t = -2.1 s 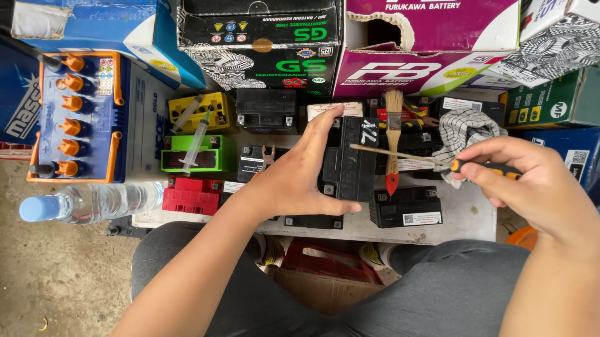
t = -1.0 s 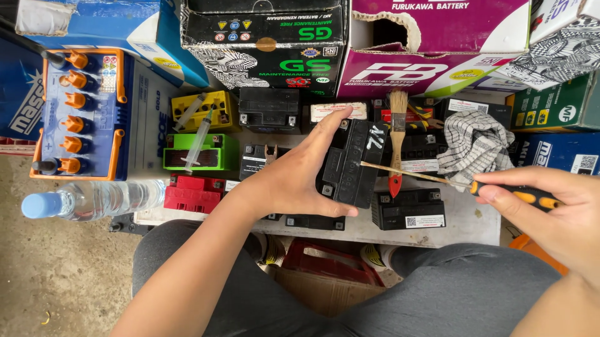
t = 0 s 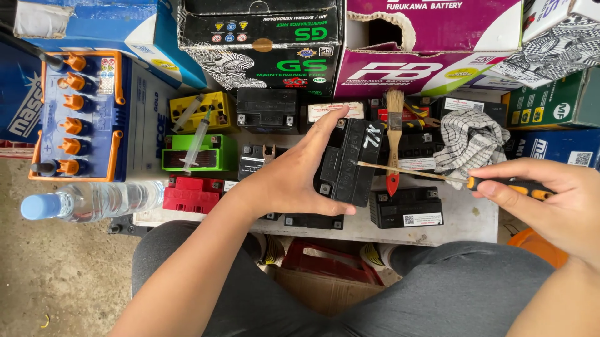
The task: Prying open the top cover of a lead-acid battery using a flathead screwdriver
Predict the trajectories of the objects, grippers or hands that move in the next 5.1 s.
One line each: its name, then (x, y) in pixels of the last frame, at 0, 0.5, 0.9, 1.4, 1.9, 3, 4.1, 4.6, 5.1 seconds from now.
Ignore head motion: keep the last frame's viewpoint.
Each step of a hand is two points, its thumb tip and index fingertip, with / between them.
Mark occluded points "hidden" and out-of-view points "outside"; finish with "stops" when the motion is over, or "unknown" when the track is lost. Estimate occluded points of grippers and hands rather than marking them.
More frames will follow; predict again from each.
black and orange flathead screwdriver: (456, 180) (447, 174) (444, 169) (441, 168) (456, 180) (445, 170) (459, 169) (459, 169) (450, 168)
right hand: (484, 185)/(475, 174) (473, 181)/(464, 169) (473, 173)/(459, 163) (472, 170)/(457, 163) (483, 185)/(473, 174) (472, 176)/(461, 164) (489, 171)/(477, 162) (492, 174)/(476, 164) (471, 181)/(466, 165)

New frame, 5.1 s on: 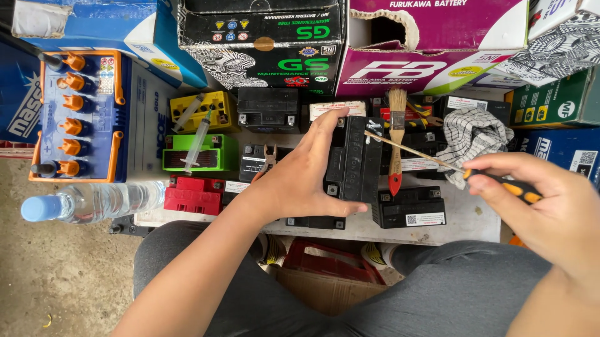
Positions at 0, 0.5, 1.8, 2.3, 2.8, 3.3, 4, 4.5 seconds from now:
black and orange flathead screwdriver: (454, 168) (448, 160) (445, 158) (438, 158) (435, 161) stops
left hand: (364, 211)/(347, 110) (364, 210)/(343, 109) (363, 210)/(343, 109) (363, 214)/(344, 111) (363, 195)/(344, 109) (365, 195)/(353, 110) (362, 193)/(354, 113) (364, 181)/(343, 100)
right hand: (475, 181)/(470, 165) (474, 169)/(460, 159) (471, 167)/(456, 158) (455, 174)/(448, 161) (446, 170)/(478, 189) (444, 173)/(474, 194) stops

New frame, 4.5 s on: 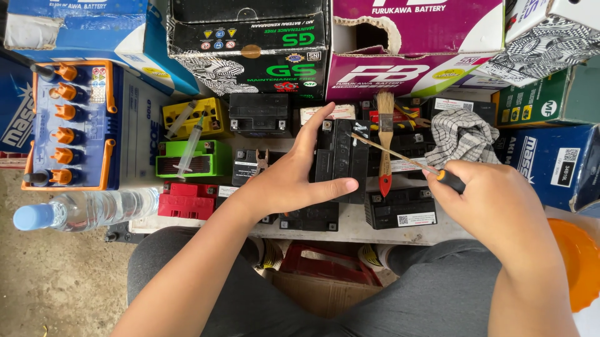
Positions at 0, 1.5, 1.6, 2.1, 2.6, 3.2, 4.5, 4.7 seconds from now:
black and orange flathead screwdriver: (422, 166) (421, 165) (421, 165) (421, 165) (420, 166) (386, 175) (424, 161) (424, 161)
right hand: (429, 178)/(461, 197) (421, 176)/(462, 198) (420, 175)/(464, 196) (419, 176)/(454, 199) (417, 176)/(452, 200) (386, 190)/(415, 208) (440, 175)/(434, 172) (438, 173)/(435, 168)

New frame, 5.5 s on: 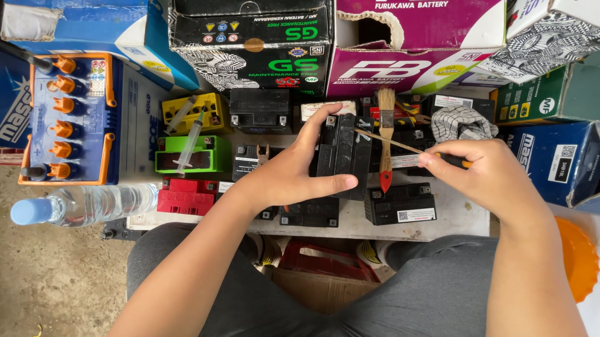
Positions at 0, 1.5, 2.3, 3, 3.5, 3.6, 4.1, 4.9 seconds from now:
right hand: (425, 160)/(420, 163) (425, 161)/(420, 160) (442, 172)/(439, 171) (442, 172)/(444, 172) (437, 165)/(442, 162) (436, 165)/(439, 163) (431, 168)/(433, 165) (428, 159)/(429, 159)

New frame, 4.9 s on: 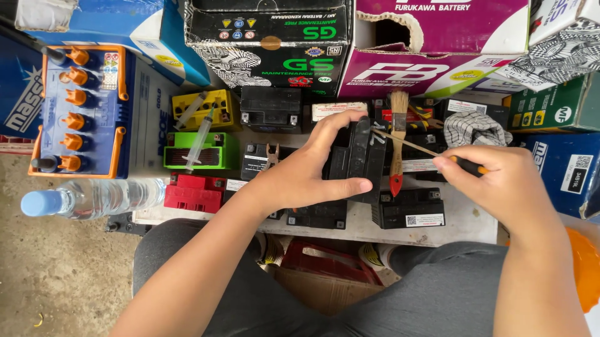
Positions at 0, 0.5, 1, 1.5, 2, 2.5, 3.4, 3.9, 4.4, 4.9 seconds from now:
black and orange flathead screwdriver: (434, 154) (441, 169) (442, 174) (441, 175) (440, 170) (437, 167) (410, 159) (438, 159) (441, 177) (435, 176)
right hand: (441, 163)/(441, 164) (457, 180)/(461, 178) (460, 181)/(467, 185) (458, 184)/(463, 185) (457, 180)/(462, 180) (451, 177)/(453, 178) (422, 170)/(423, 171) (454, 172)/(456, 172) (460, 186)/(462, 187) (452, 184)/(459, 186)

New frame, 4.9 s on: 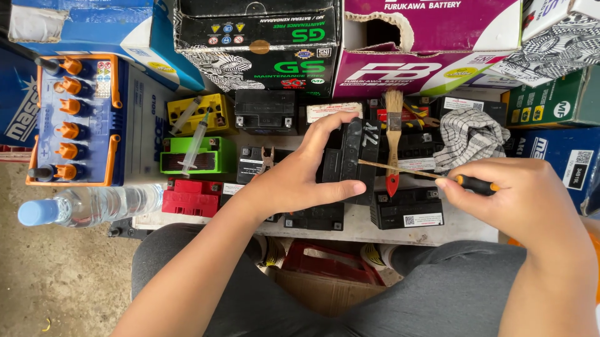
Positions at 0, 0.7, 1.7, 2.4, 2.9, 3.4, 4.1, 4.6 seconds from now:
black and orange flathead screwdriver: (431, 175) (431, 173) (429, 173) (431, 172) (437, 181) (446, 188) (443, 184) (429, 172)
right hand: (448, 183)/(456, 185) (443, 181)/(449, 186) (440, 181)/(444, 188) (444, 183)/(445, 181) (455, 189)/(461, 189) (460, 189)/(473, 198) (458, 179)/(475, 197) (441, 180)/(449, 184)

